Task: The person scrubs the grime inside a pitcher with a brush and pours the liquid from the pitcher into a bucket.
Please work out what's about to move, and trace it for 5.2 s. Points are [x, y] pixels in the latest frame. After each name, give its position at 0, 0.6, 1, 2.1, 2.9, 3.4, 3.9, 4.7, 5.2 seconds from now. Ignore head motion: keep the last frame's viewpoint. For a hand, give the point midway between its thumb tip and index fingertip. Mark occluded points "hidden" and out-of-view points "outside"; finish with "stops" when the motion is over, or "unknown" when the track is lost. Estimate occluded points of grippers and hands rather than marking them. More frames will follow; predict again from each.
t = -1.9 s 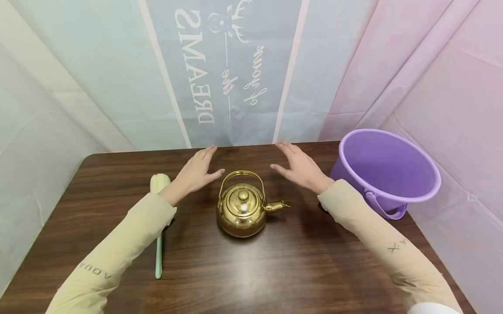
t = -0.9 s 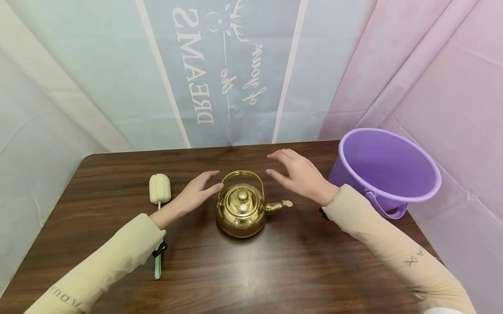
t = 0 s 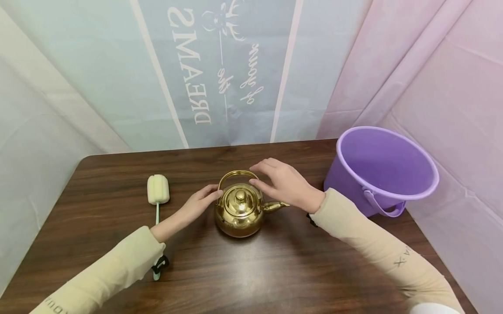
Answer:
gold teapot lid: [240, 201] [240, 201] [240, 201] [239, 201] [239, 201] [238, 199] [239, 196] [243, 188] [249, 184]
right hand: [254, 177] [246, 185] [243, 192] [239, 198] [239, 197] [239, 195] [239, 194] [244, 183] [249, 180]

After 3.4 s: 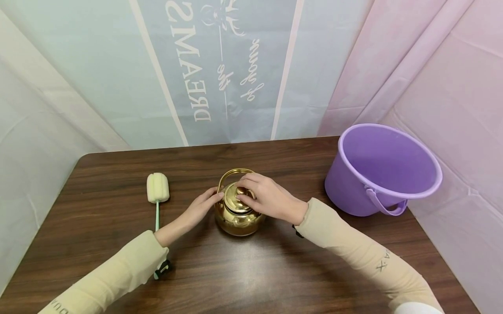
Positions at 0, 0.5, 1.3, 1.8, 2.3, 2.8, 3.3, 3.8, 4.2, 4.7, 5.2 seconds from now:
gold teapot lid: [239, 197] [240, 195] [244, 186] [249, 182] [256, 178] [263, 173] [268, 170] [272, 167] [275, 167] stops
right hand: [239, 194] [240, 192] [245, 182] [250, 178] [256, 173] [264, 167] [270, 163] [275, 162] [277, 161] [279, 160] [281, 160]

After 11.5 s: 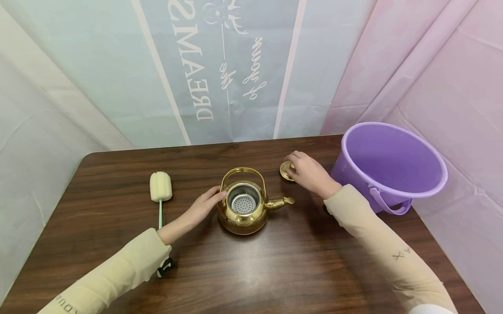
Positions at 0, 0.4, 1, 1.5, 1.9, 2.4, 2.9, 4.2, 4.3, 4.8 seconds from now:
right hand: [289, 166] [287, 169] [283, 172] [280, 174] [275, 176] [269, 181] [263, 188] [249, 207] [249, 208] [247, 213]

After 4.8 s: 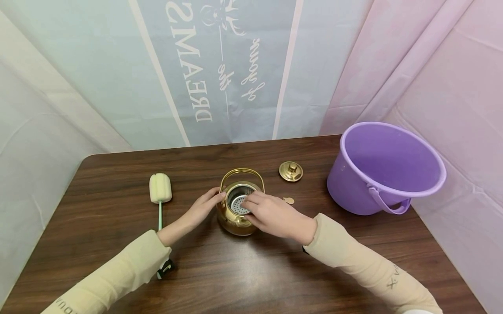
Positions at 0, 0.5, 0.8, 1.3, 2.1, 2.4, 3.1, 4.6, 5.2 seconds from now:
steel tea strainer basket: [242, 201] [242, 201] [242, 200] [242, 200] [242, 200] [242, 200] [241, 199] [242, 194] [242, 190]

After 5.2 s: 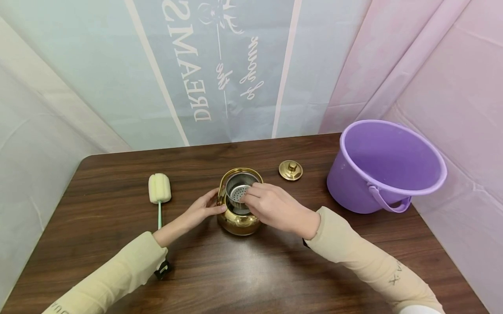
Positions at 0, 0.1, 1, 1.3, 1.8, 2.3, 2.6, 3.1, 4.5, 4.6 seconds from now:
steel tea strainer basket: [241, 190] [242, 189] [247, 182] [251, 178] [257, 172] [263, 168] [264, 166] [268, 162] [272, 159] [272, 159]
right hand: [248, 204] [248, 203] [254, 195] [257, 191] [264, 186] [270, 180] [270, 177] [273, 173] [278, 168] [277, 169]

